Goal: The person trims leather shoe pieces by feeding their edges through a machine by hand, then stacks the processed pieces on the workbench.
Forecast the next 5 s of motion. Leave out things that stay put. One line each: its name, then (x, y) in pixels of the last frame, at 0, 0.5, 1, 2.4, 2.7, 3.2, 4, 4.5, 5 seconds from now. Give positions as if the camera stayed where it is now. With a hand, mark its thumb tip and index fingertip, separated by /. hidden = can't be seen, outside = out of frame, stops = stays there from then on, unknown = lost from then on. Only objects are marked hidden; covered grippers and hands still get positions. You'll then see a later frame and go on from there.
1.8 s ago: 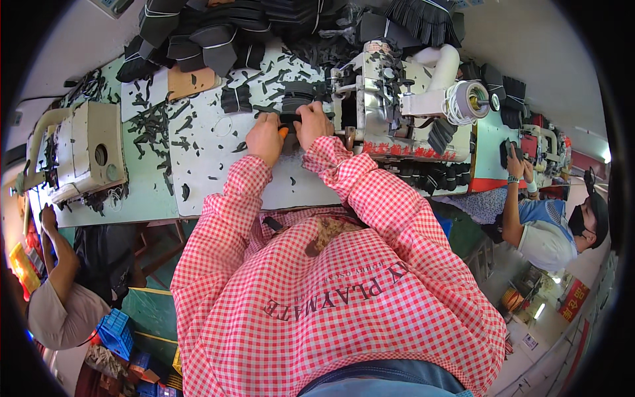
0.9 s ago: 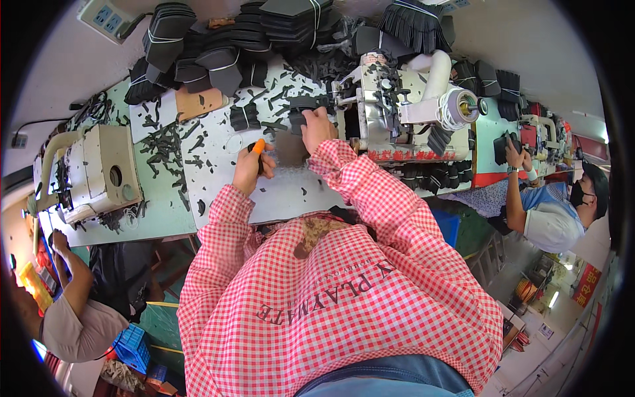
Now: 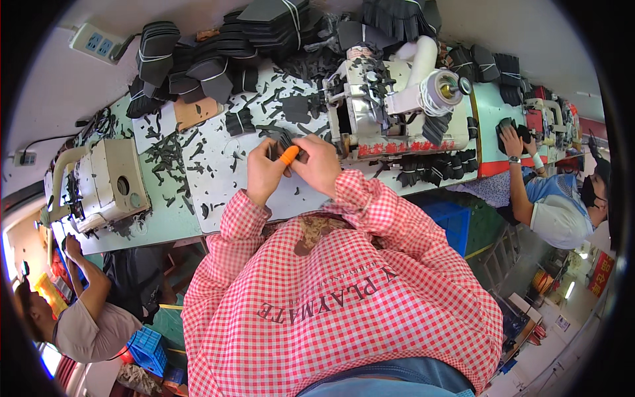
stack of black leather pieces: (281, 142) (353, 150) (424, 119) (416, 125) (416, 127) (415, 131) (356, 157) (354, 158) (354, 150)
left hand: (291, 149)/(283, 154) (357, 154)/(351, 156) (398, 156)/(403, 146) (417, 119)/(413, 94) (417, 129)/(417, 100) (411, 125)/(411, 120) (363, 169)/(355, 157) (360, 169)/(351, 155) (357, 164)/(351, 147)
right hand: (290, 161)/(291, 144) (367, 164)/(359, 154) (424, 130)/(423, 122) (414, 138)/(425, 126) (415, 140)/(425, 124) (419, 148)/(430, 132) (387, 108)/(385, 105) (386, 149)/(385, 134) (401, 139)/(400, 122)

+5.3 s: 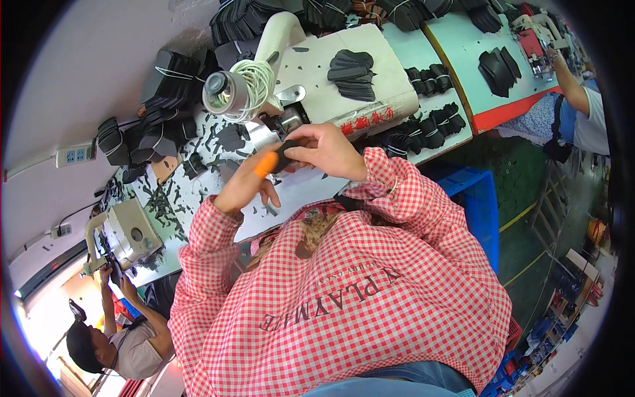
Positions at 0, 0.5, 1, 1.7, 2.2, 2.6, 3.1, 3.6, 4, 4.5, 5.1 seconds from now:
stack of black leather pieces: (284, 155) (274, 157) (263, 148) (277, 148) (266, 146) (277, 143) (281, 140) (291, 140) (296, 139) (290, 139) (296, 134)
left hand: (277, 163)/(283, 149) (259, 146)/(277, 152) (253, 134)/(264, 137) (257, 138)/(271, 146) (253, 139)/(263, 141) (255, 136)/(266, 135) (256, 142)/(266, 142) (258, 139)/(267, 140) (257, 137)/(266, 138) (261, 138)/(272, 138) (268, 143)/(272, 146)
right hand: (286, 155)/(284, 144) (283, 150)/(289, 149) (302, 130)/(302, 122) (299, 132)/(296, 125) (304, 130)/(300, 123) (303, 135)/(298, 126) (303, 132)/(298, 121) (305, 136)/(302, 126) (306, 134)/(302, 128) (300, 135)/(295, 126) (300, 134)/(295, 120)

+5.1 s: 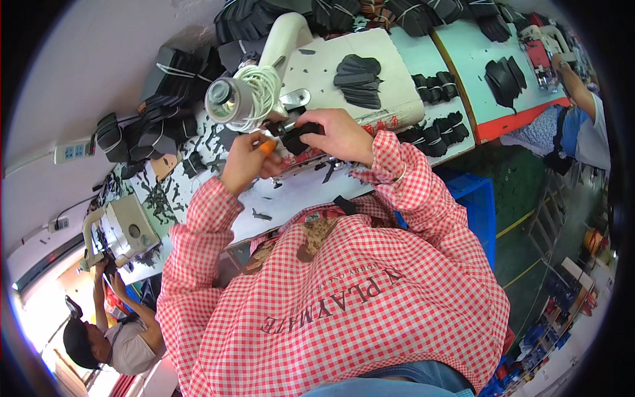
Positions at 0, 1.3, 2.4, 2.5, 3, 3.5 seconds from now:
stack of black leather pieces: (300, 138) (294, 157) (291, 161) (286, 162) (275, 150) (267, 151)
left hand: (271, 145)/(274, 148) (293, 169)/(284, 156) (266, 152)/(285, 154) (267, 151)/(286, 157) (260, 140)/(272, 150) (256, 144)/(268, 150)
right hand: (304, 138)/(299, 123) (288, 165)/(295, 138) (291, 159)/(293, 156) (292, 158)/(296, 157) (295, 139)/(297, 131) (303, 139)/(300, 133)

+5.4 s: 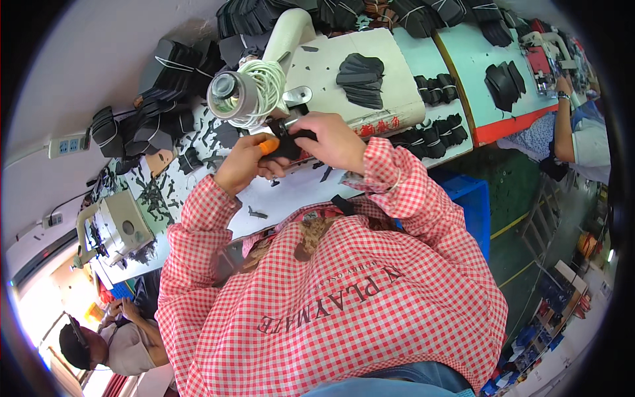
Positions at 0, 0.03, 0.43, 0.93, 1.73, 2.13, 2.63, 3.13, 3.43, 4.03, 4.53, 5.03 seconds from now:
stack of black leather pieces: (286, 146) (286, 145) (293, 137) (311, 135) (350, 98) (359, 100) (347, 99) hidden hidden hidden hidden hidden
fanned pile of black leather pieces: (360, 80) (360, 80) (360, 80) (360, 80) (360, 80) (360, 80) (360, 80) (344, 85) (352, 83) (339, 159) (314, 213) (301, 217)
left hand: (259, 138)/(271, 142) (259, 139)/(271, 143) (256, 141)/(267, 145) (250, 147)/(262, 143) (263, 153)/(271, 154) (264, 141)/(271, 152) (287, 159)/(289, 169) (333, 161)/(335, 154) (350, 143)/(344, 128) (359, 151)/(340, 115) (293, 176)/(315, 173) (307, 191)/(317, 182)
right hand: (304, 141)/(299, 130) (302, 140)/(298, 128) (304, 138)/(298, 126) (312, 140)/(307, 128) (359, 122)/(358, 106) (307, 142)/(305, 128) (368, 108)/(361, 94) (357, 105)/(358, 61) (369, 99)/(368, 70) (330, 170)/(326, 152) (306, 225)/(301, 212) (296, 224)/(293, 205)

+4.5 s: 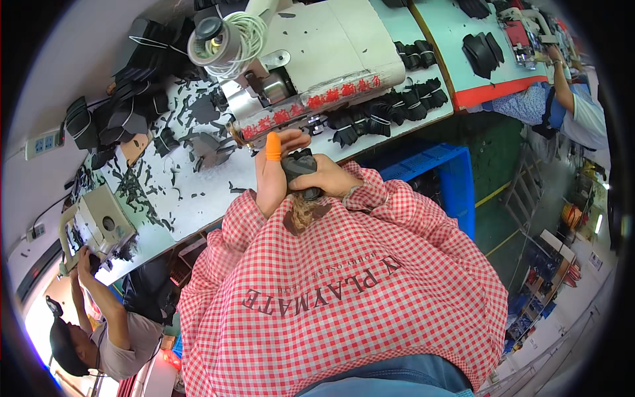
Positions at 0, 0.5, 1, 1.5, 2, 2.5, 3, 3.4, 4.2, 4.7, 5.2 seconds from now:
fanned pile of black leather pieces: (301, 173) (289, 178) (340, 55) (333, 37) (345, 41) stops
small bunch of black leather pieces: (204, 109) (204, 109) (204, 109) (208, 116) (210, 122) (216, 169) (215, 164) (216, 167) (228, 188) (229, 171) (230, 161)
left hand: (275, 139)/(297, 136) (291, 153)/(300, 144) (216, 144)/(218, 135) (206, 127)/(202, 104) (213, 132)/(207, 123) (217, 180)/(195, 160) (214, 174)/(215, 170) (212, 168)/(213, 165) (223, 187)/(223, 177) (219, 175)/(222, 171) (224, 168)/(230, 160)
right hand: (292, 192)/(285, 180) (281, 191)/(276, 173) (335, 79)/(334, 62) (324, 60)/(344, 10) (239, 167)/(234, 143) (231, 171)/(230, 160) (226, 165)/(228, 156) (220, 176)/(219, 163) (243, 187)/(236, 178) (236, 175)/(239, 177) (235, 171)/(238, 168)

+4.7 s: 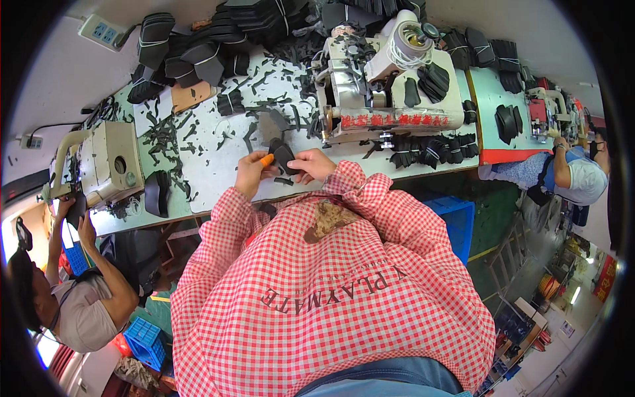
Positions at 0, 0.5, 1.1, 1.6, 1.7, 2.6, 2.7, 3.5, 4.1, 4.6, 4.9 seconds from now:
small bunch of black leather pieces: (284, 157) (293, 147) (329, 163) (365, 190) (371, 188) (326, 163) (328, 167) (374, 174) (380, 158) (388, 134) (371, 126)
left hand: (267, 160)/(271, 157) (281, 152)/(288, 147) (285, 85)/(283, 82) (324, 213)/(329, 205) (331, 222)/(335, 215) (316, 171)/(322, 155) (318, 176)/(325, 151) (381, 186)/(375, 181) (390, 174)/(387, 161) (402, 151)/(402, 137) (372, 115)/(374, 121)
right hand: (289, 163)/(289, 167) (293, 157)/(293, 158) (327, 174)/(327, 176) (367, 199)/(363, 199) (372, 198)/(367, 196) (325, 177)/(334, 168) (328, 178)/(337, 167) (386, 195)/(391, 178) (391, 169)/(400, 162) (393, 144)/(404, 140) (386, 133)/(384, 130)

